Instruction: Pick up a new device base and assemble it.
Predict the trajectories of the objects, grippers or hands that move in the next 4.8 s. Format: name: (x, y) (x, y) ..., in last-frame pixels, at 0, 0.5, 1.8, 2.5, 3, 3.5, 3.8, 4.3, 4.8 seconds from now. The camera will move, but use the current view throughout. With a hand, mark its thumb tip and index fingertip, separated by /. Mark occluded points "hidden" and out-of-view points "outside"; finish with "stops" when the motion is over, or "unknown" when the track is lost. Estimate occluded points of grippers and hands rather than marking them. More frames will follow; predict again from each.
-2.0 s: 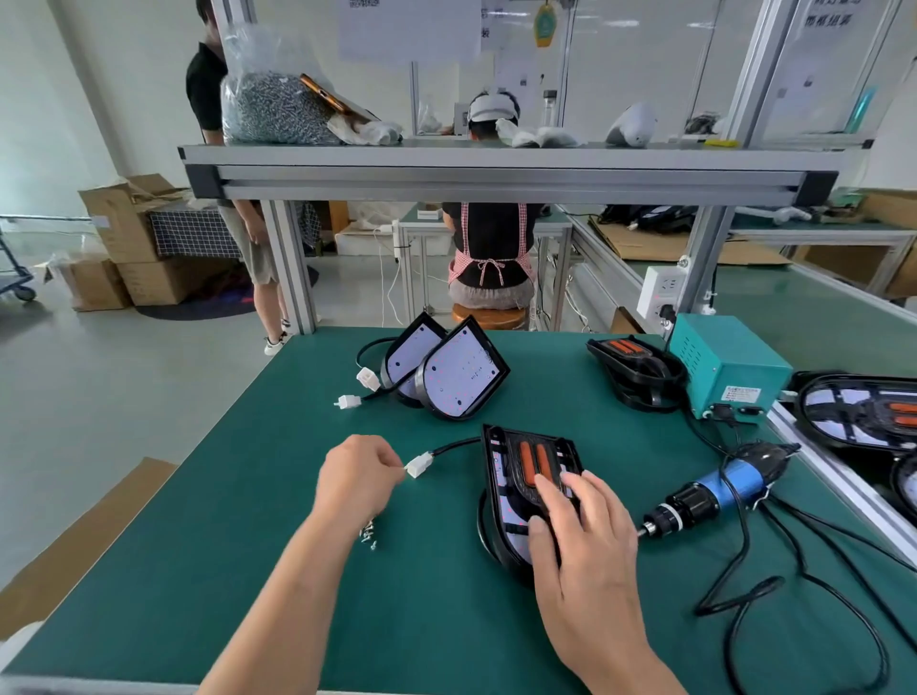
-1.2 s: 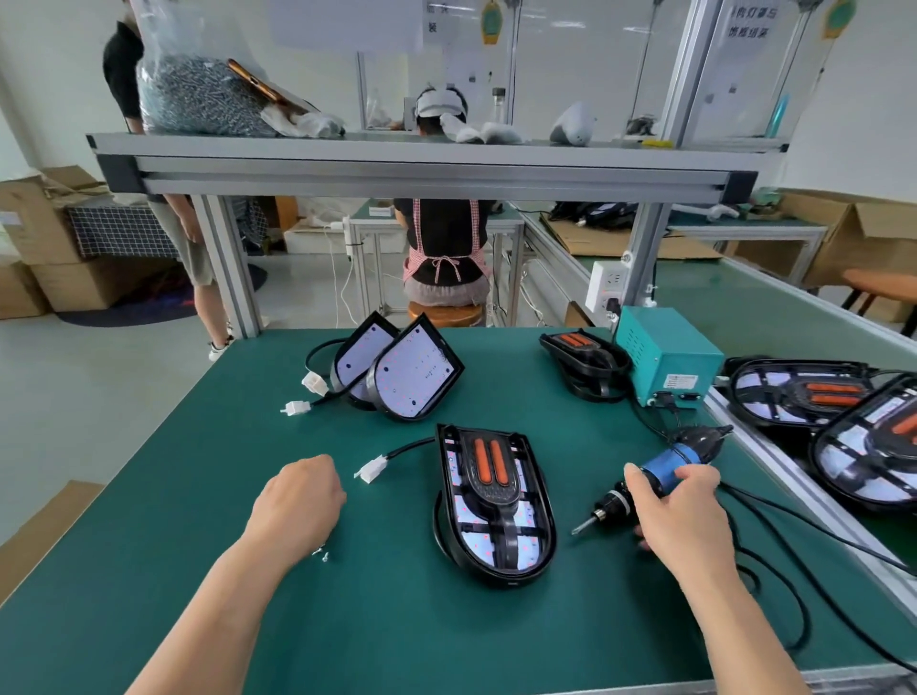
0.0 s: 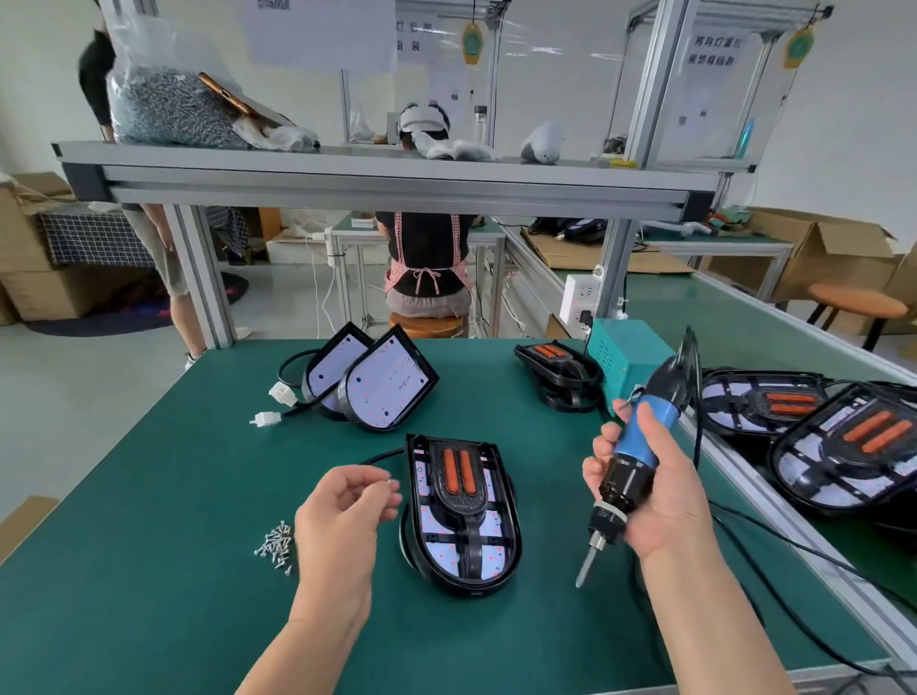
blue and black electric screwdriver: (640, 441) (660, 391) (634, 403) (611, 391) (604, 347) (550, 337) (543, 340) (538, 340) (535, 342)
small silver screw: hidden (462, 481) (466, 486) (458, 465) (498, 439) (492, 454) stops
left hand: (381, 492)/(386, 480) (457, 485)/(462, 481) (459, 486)/(470, 487) (448, 458)/(426, 421) (449, 458)/(424, 447) (449, 464)/(441, 449) stops
right hand: (631, 404)/(617, 405) (646, 331)/(651, 341) (617, 353)/(627, 367) (613, 343)/(612, 357) (601, 308)/(609, 322) (532, 307)/(543, 321) (525, 314)/(534, 326) (520, 315)/(529, 327) (510, 324)/(519, 332)

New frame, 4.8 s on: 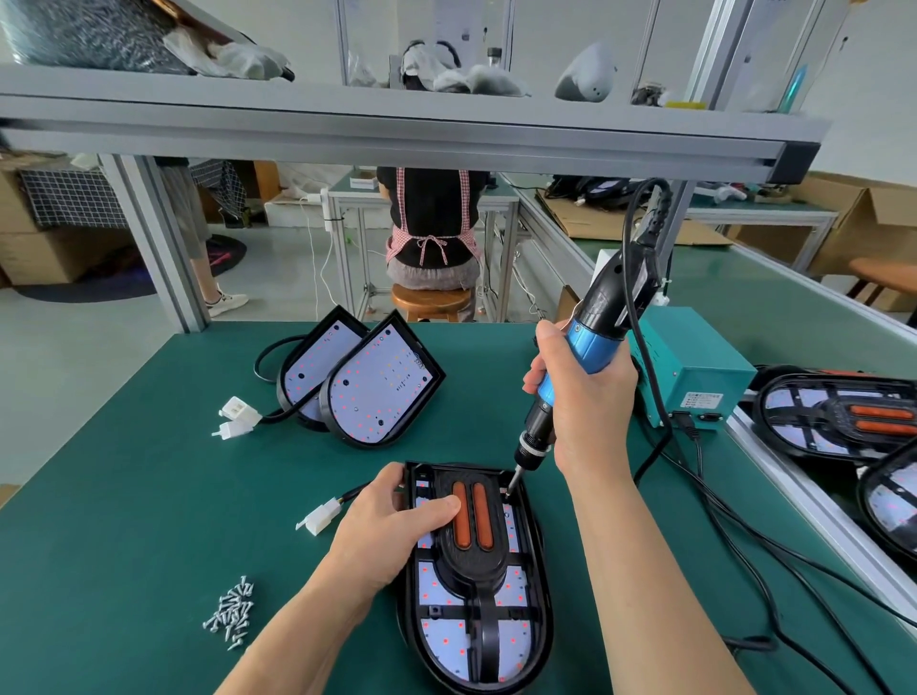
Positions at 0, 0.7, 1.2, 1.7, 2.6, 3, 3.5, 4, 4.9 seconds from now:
blue and black electric screwdriver: (582, 357) (583, 363) (660, 389) (660, 506) (638, 504) (635, 505) (651, 505) (661, 499) (660, 498)
small silver screw: hidden hidden hidden hidden (246, 655) (254, 656) (483, 559) (546, 550) (547, 550)
left hand: (458, 499)/(446, 480) (458, 502)/(446, 479) (459, 502)/(442, 481) (458, 506)/(442, 488) (241, 643)/(236, 643) (242, 648)/(241, 661) (470, 563)/(464, 553) (524, 543)/(540, 552) (535, 544)/(543, 566)
right hand: (543, 326)/(555, 335) (539, 343)/(551, 342) (638, 341)/(646, 350) (665, 449)/(645, 464) (645, 451)/(623, 461) (645, 449)/(622, 461) (665, 450)/(641, 461) (679, 449)/(652, 458) (678, 446)/(649, 458)

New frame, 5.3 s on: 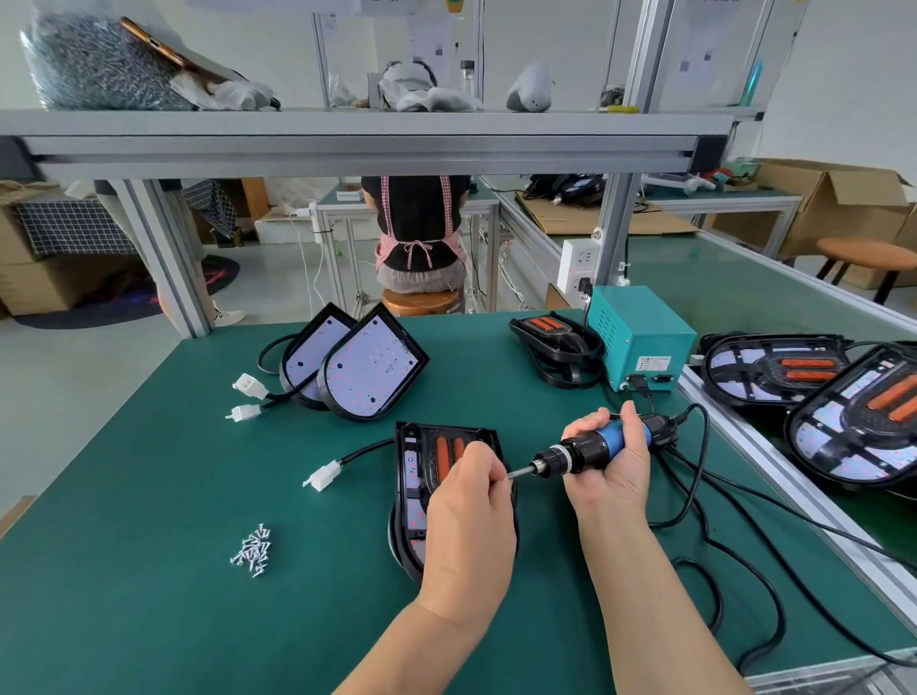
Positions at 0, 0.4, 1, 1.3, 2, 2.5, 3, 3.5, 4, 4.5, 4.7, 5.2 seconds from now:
blue and black electric screwdriver: (609, 440) (611, 441) (621, 391) (589, 383) (575, 393) (569, 395) (554, 403) (565, 401) (616, 408) (588, 440) stops
small silver screw: (507, 477) (506, 479) (516, 517) (512, 528) (507, 536) (505, 538) (501, 544) (502, 547) hidden hidden hidden hidden
left hand: (496, 470)/(499, 482) (449, 448)/(404, 429) (474, 476)/(433, 468) (473, 476)/(445, 471) (472, 475)/(446, 471) (473, 474)/(443, 471) (471, 476)/(443, 473) (471, 477)/(442, 473) (471, 476)/(443, 474) (452, 461)/(419, 478) (370, 477)/(367, 482) (280, 510)/(251, 522)
right hand: (617, 394)/(599, 409) (617, 394)/(604, 409) (604, 352)/(595, 365) (555, 347)/(569, 359) (534, 361)/(544, 366) (524, 375)/(540, 372) (506, 393)/(522, 393) (519, 386)/(528, 369) (602, 362)/(591, 372) (586, 397)/(567, 410) stops

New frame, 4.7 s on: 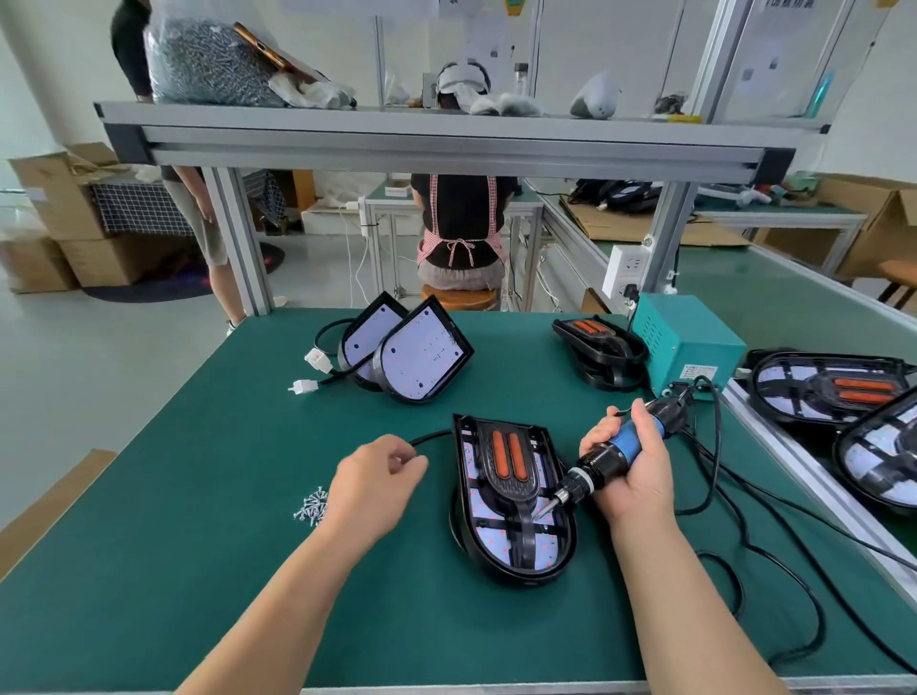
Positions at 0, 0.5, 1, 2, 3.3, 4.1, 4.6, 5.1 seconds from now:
blue and black electric screwdriver: (632, 440) (629, 443) (628, 442) (647, 444) (647, 445) (643, 442) (613, 383) (568, 378)
small silver screw: hidden hidden hidden (544, 478) (547, 483) (530, 498) (496, 506) (486, 516)
left hand: (420, 454)/(416, 459) (335, 476)/(310, 484) (316, 475)/(317, 481) (532, 479)/(549, 476) (525, 484)/(547, 485) (501, 452)/(459, 451) (512, 467)/(484, 456) (516, 463)/(484, 454)
right hand: (628, 399)/(610, 410) (627, 399)/(610, 411) (627, 399)/(611, 411) (663, 401)/(643, 412) (653, 400)/(636, 410) (641, 398)/(629, 409) (588, 341)/(597, 358) (532, 343)/(543, 350)

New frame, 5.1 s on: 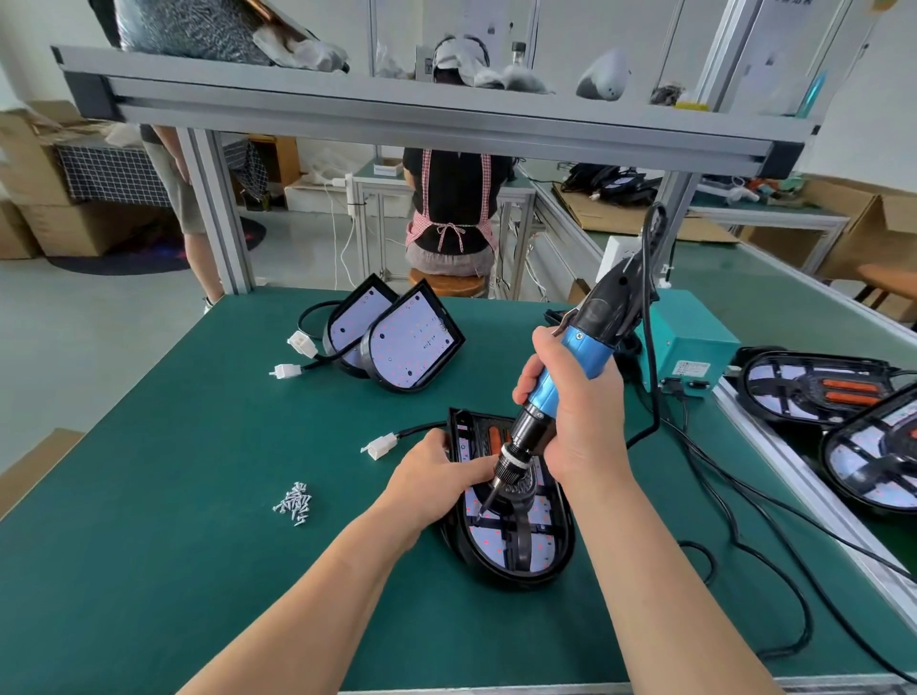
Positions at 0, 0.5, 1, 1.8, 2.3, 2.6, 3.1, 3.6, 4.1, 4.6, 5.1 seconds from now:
blue and black electric screwdriver: (569, 373) (532, 371) (542, 378) (552, 388) (627, 345) (620, 410) (607, 430) (604, 432) (604, 430) (605, 430) (636, 436)
small silver screw: hidden hidden hidden hidden hidden hidden hidden hidden hidden (299, 481) (524, 457)
left hand: (510, 458)/(475, 447) (501, 462)/(474, 454) (499, 464)/(473, 458) (503, 461)/(478, 446) (506, 461)/(477, 445) (504, 461)/(477, 444) (494, 441)/(461, 450) (290, 463)/(290, 465) (279, 482)/(296, 481) (276, 475)/(295, 482) (507, 469)/(527, 450)
right hand: (533, 335)/(545, 342) (484, 350)/(498, 338) (491, 366)/(509, 372) (503, 363)/(515, 347) (575, 305)/(594, 298) (635, 360)/(611, 379) (618, 387)/(596, 403) (614, 387)/(598, 405) (612, 386)/(592, 403) (611, 387)/(589, 402) (660, 394)/(628, 406)

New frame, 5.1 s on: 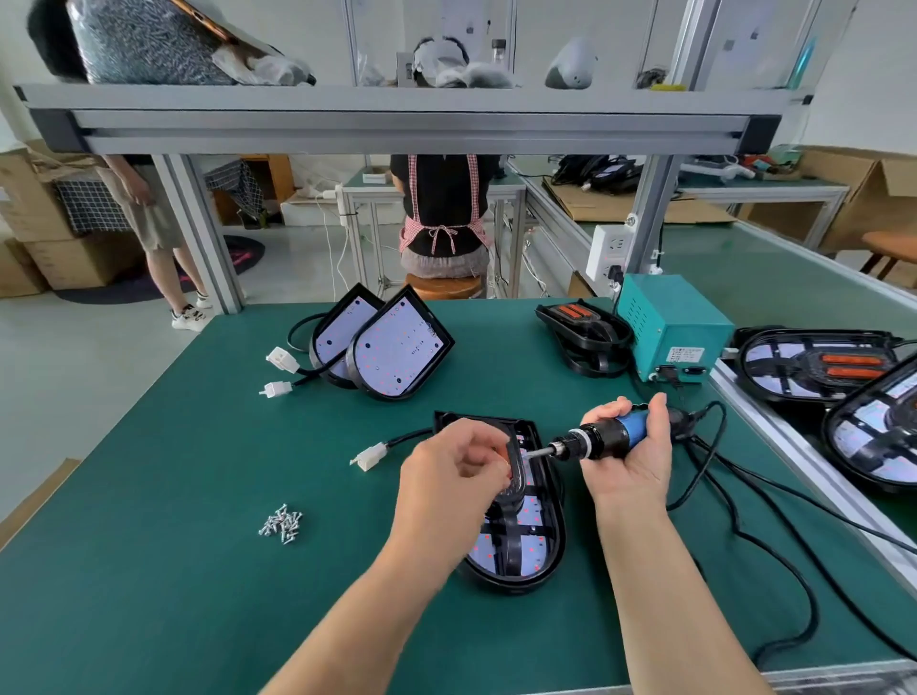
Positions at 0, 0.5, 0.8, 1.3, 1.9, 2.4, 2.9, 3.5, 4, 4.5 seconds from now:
left hand: (494, 471)/(511, 452) (510, 460)/(528, 436) (510, 460)/(527, 437) (508, 461)/(529, 442) (501, 454)/(521, 449) (504, 451)/(526, 440) (498, 462)/(523, 430) (497, 460)/(522, 430) (480, 494)/(513, 453) (454, 428)/(422, 428)
right hand: (651, 383)/(621, 398) (652, 383)/(620, 398) (652, 383)/(621, 398) (649, 382)/(621, 398) (642, 383)/(617, 398) (643, 382)/(616, 397) (640, 381)/(616, 398) stops

